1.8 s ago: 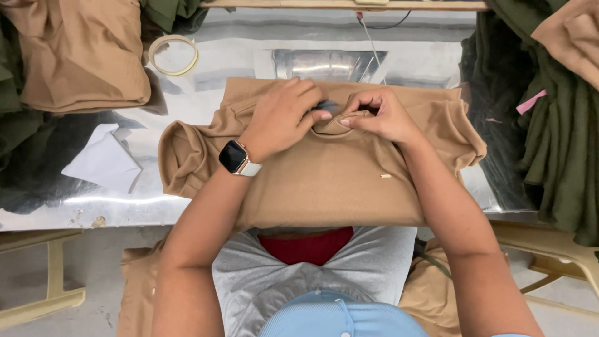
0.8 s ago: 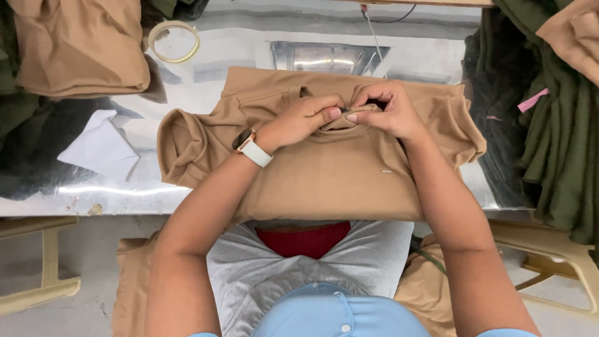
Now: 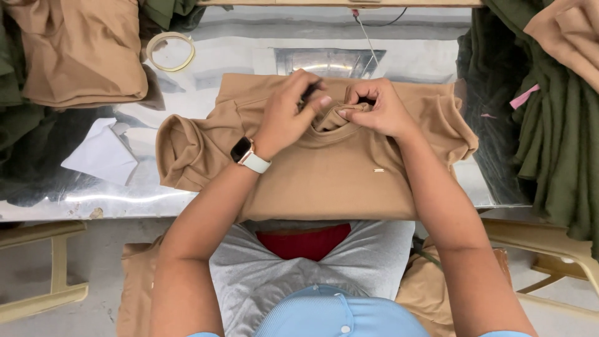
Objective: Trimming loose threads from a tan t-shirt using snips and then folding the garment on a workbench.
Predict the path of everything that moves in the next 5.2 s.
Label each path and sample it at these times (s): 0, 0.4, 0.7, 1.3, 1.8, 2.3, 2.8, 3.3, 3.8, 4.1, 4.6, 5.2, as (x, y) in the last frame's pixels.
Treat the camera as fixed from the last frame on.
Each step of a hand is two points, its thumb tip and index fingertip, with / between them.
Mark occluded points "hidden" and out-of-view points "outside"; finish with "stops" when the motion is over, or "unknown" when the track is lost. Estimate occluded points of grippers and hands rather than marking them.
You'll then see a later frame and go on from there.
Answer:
small dark thread snips: (312, 93) (332, 104) (324, 102) (333, 109) (334, 111) (334, 111) (325, 111) (326, 113) (319, 104) (326, 113) (319, 108) (336, 115)
left hand: (330, 98)/(321, 86) (310, 103)/(323, 98) (330, 109)/(317, 102) (336, 115)/(325, 107) (336, 114)/(326, 109) (317, 109)/(331, 103) (328, 119)/(325, 111) (331, 121)/(328, 113) (324, 116)/(325, 98) (329, 120)/(324, 111) (328, 117)/(326, 107) (312, 112)/(327, 107)
right hand: (344, 115)/(355, 116) (339, 117)/(352, 117) (342, 118)/(353, 117) (341, 120)/(353, 117) (341, 122)/(351, 119) (340, 121)/(351, 117) (340, 126)/(348, 122) (339, 128)/(348, 122) (339, 128)/(348, 123) (336, 129)/(347, 123) (337, 126)/(345, 119) (340, 124)/(346, 116)

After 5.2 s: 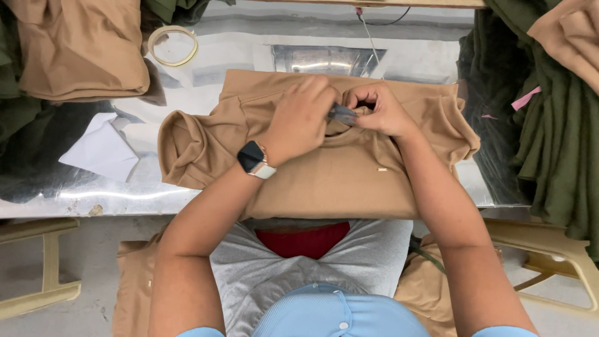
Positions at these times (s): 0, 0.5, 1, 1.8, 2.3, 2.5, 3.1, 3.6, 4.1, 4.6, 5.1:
small dark thread snips: (341, 113) (328, 106) (335, 110) (333, 110) (334, 108) (335, 108) (335, 110) (335, 112) (331, 103) (324, 99) (334, 119)
left hand: (316, 109)/(332, 104) (333, 111)/(319, 103) (334, 109)/(324, 106) (336, 116)/(327, 107) (336, 115)/(326, 104) (336, 114)/(325, 105) (338, 117)/(331, 105) (337, 118)/(328, 107) (333, 104)/(324, 99) (320, 112)/(328, 102) (324, 120)/(333, 109)

